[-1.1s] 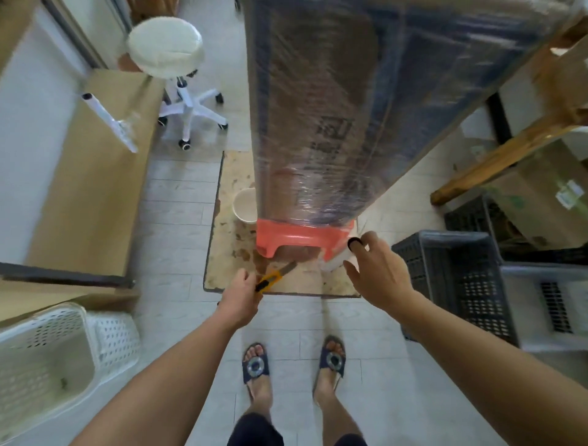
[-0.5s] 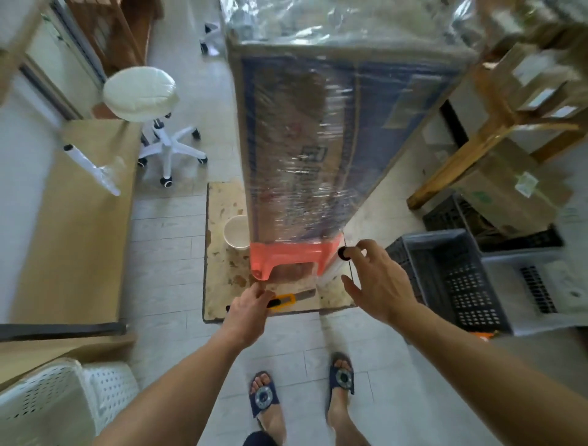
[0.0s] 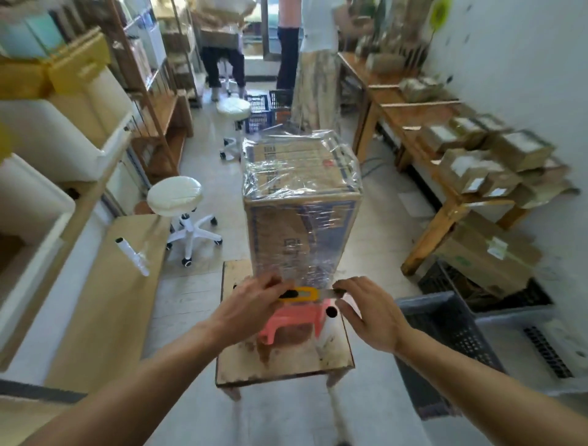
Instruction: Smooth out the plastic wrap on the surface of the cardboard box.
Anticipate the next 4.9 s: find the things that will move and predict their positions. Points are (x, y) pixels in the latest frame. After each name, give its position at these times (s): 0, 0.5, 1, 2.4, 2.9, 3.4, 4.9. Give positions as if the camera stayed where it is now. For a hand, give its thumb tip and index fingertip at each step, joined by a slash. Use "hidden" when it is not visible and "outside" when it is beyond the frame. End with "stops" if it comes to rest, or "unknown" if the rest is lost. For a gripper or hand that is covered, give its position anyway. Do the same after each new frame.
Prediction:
yellow utility knife: (300, 294) (309, 174) (301, 176) (280, 176) stops
left hand: (285, 299)/(293, 284) (291, 179)/(298, 161) (314, 178)/(307, 131) (352, 275)/(344, 267) (342, 261)/(342, 260) (342, 248)/(340, 241) (387, 163)/(382, 173)
right hand: (337, 298)/(334, 290) (356, 175)/(356, 166) (343, 181)/(354, 148) (342, 277)/(342, 278) (341, 283)/(332, 285) (337, 257)/(328, 269) (355, 203)/(341, 211)

